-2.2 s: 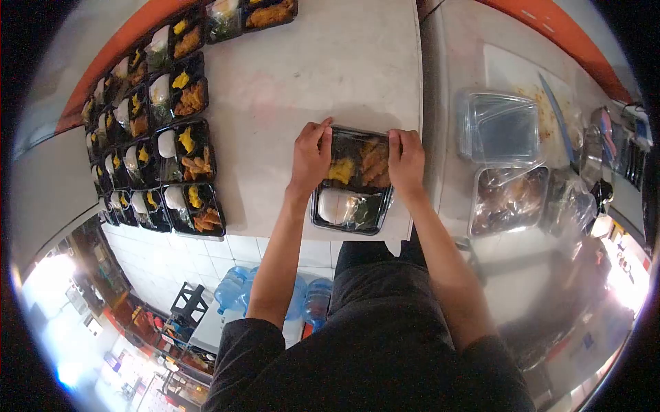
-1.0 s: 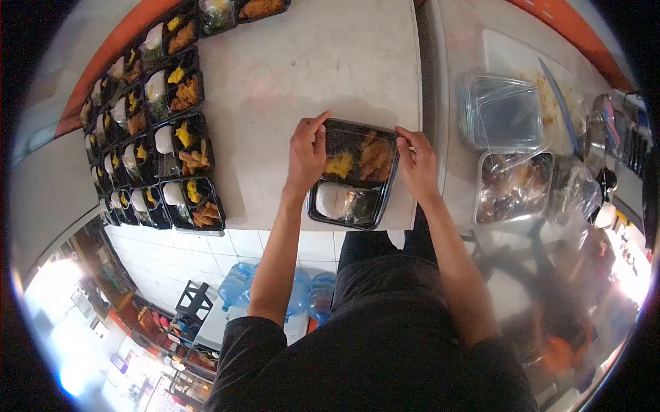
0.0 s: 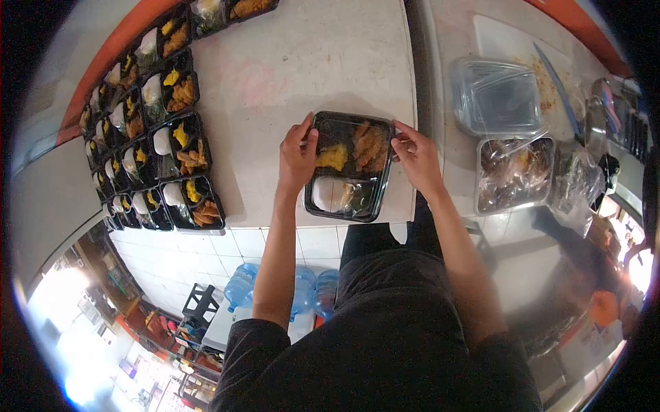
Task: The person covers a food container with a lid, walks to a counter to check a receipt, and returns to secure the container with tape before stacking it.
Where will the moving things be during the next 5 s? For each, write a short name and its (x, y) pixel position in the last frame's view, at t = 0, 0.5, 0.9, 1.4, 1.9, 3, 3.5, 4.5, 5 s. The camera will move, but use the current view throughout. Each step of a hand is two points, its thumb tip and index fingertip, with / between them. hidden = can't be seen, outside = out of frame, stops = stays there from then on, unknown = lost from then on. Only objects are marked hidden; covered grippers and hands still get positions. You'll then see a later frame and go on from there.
left hand: (315, 129)/(311, 113) (310, 172)/(300, 148) (313, 209)/(310, 200) (315, 209)/(313, 201) (319, 210)/(315, 201) (318, 208)/(304, 186) (323, 168)/(309, 160) (303, 315)/(307, 310) (174, 310)/(176, 307)
right hand: (394, 140)/(392, 122) (394, 163)/(403, 136) (374, 218)/(381, 195) (378, 211)/(379, 203) (382, 199)/(382, 195) (386, 204)/(386, 186) (380, 158)/(386, 144) unknown

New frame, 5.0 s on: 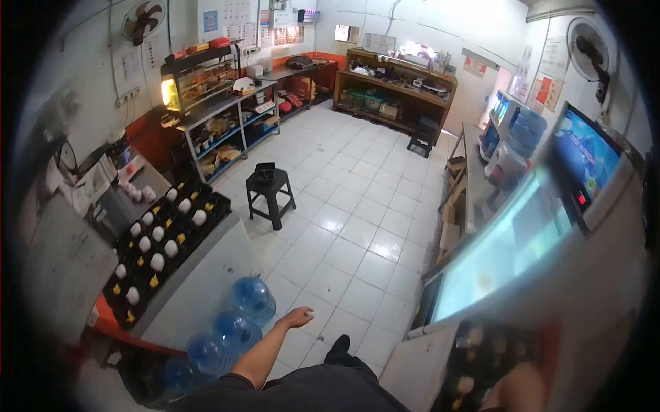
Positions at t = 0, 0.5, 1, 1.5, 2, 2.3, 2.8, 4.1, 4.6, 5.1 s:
white paper receipt: hidden hidden hidden (380, 57) (380, 57) (380, 57) (380, 57) (381, 56) (399, 46) (412, 52)
left hand: (313, 315)/(312, 309) (287, 292)/(286, 296) (370, 123)/(368, 124) (351, 144)/(348, 146) (361, 113)/(359, 115) (378, 83)/(378, 84) (366, 95)/(365, 96) (380, 54)/(381, 53) (380, 56)/(380, 57) (383, 67)/(381, 68)
right hand: (506, 381)/(549, 353) (457, 119)/(465, 108) (430, 76)/(434, 71) (419, 61)/(421, 58) (408, 54)/(409, 52) (407, 54)/(408, 52) (403, 48)/(403, 46) (381, 53)/(381, 53) (398, 46)/(400, 43) (411, 51)/(414, 48)

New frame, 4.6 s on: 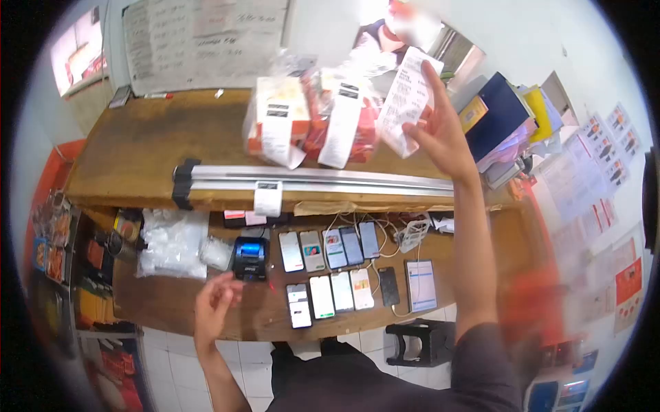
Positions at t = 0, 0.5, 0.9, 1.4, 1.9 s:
white paper receipt: (408, 101) (424, 81) (406, 73) (399, 53) hidden
left hand: (232, 288)/(231, 273) (302, 363)/(290, 359) (303, 381)/(292, 379) (308, 389)/(297, 391) outside
right hand: (408, 122)/(424, 62) (430, 82)/(438, 59) (412, 69)/(419, 52) (401, 52)/(402, 42) (396, 219)/(385, 194)

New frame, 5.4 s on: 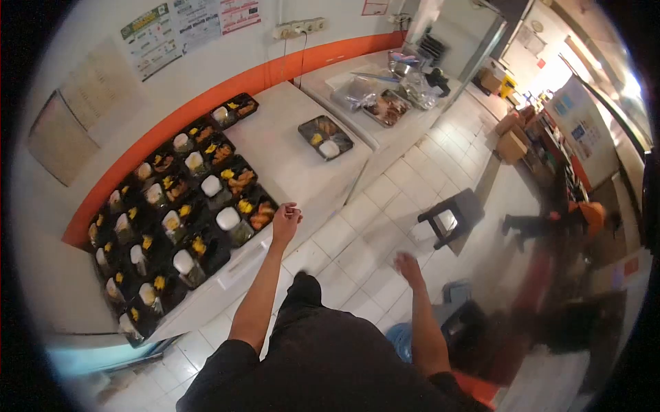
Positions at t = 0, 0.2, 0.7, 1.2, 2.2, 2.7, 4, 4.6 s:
black meal container with clear lid: (326, 137) (326, 137) (335, 130) (418, 84) (440, 71) (451, 58) (453, 51) (455, 67)
left hand: (299, 208)/(296, 202) (316, 152)/(306, 153) (334, 129)/(320, 137) (415, 86)/(406, 90) (445, 67)/(434, 69) (456, 55)/(445, 57) (457, 46)/(451, 47) (462, 64)/(452, 64)
right hand: (399, 258)/(395, 259) (367, 149)/(367, 146) (357, 138)/(354, 133) (444, 95)/(432, 86) (446, 72)/(445, 75) (448, 83)/(447, 83) (475, 50)/(473, 51) (444, 78)/(441, 78)

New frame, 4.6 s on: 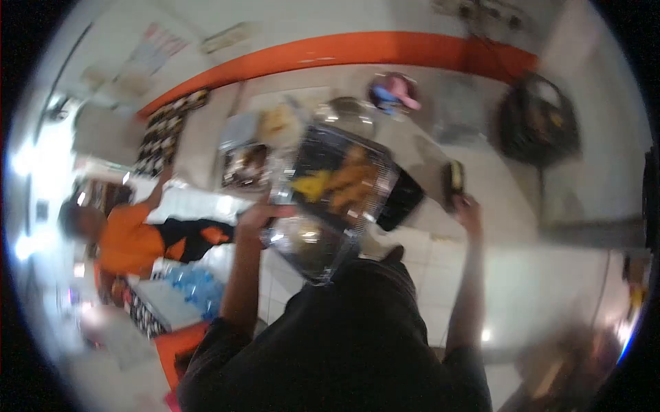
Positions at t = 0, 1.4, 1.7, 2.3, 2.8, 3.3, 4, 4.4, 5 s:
black meal container with clear lid: (330, 201) (334, 196) (334, 203) (342, 241) (366, 173) (325, 173) (334, 169) (359, 185) (369, 186)
left hand: (284, 211)/(292, 186) (293, 196)/(310, 172) (293, 202)/(316, 177) (321, 226)/(347, 205) (302, 202)/(339, 181) (297, 188)/(305, 177) (293, 176)/(314, 163) (327, 179)/(350, 158) (330, 187)/(356, 161)
right hand: (455, 197)/(458, 194) (388, 190)/(394, 191) (376, 197)/(391, 201) (389, 198)/(380, 185) (405, 212)/(417, 189) (458, 197)/(459, 198) (466, 201)/(465, 199) (459, 185)/(464, 184) (461, 183)/(469, 187)

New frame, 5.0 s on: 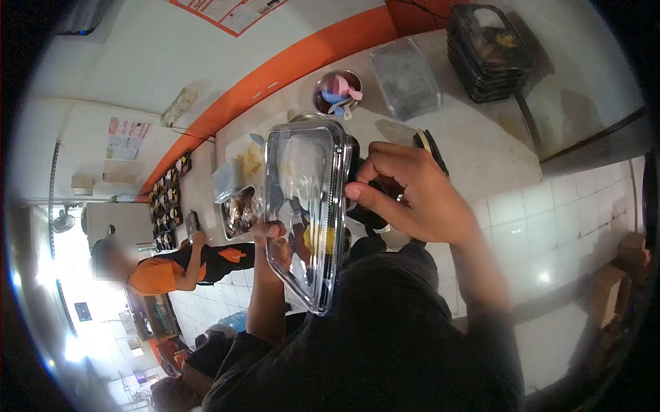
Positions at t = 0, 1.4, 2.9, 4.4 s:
black meal container with clear lid: (307, 211) (281, 189) (354, 171) hidden
left hand: (270, 227)/(288, 193) (248, 204)/(270, 176) (374, 199)/(378, 179) (232, 259)/(238, 260)
right hand: (352, 193)/(373, 188) (444, 186)/(445, 186) (443, 198)/(435, 182) (222, 202)/(227, 204)

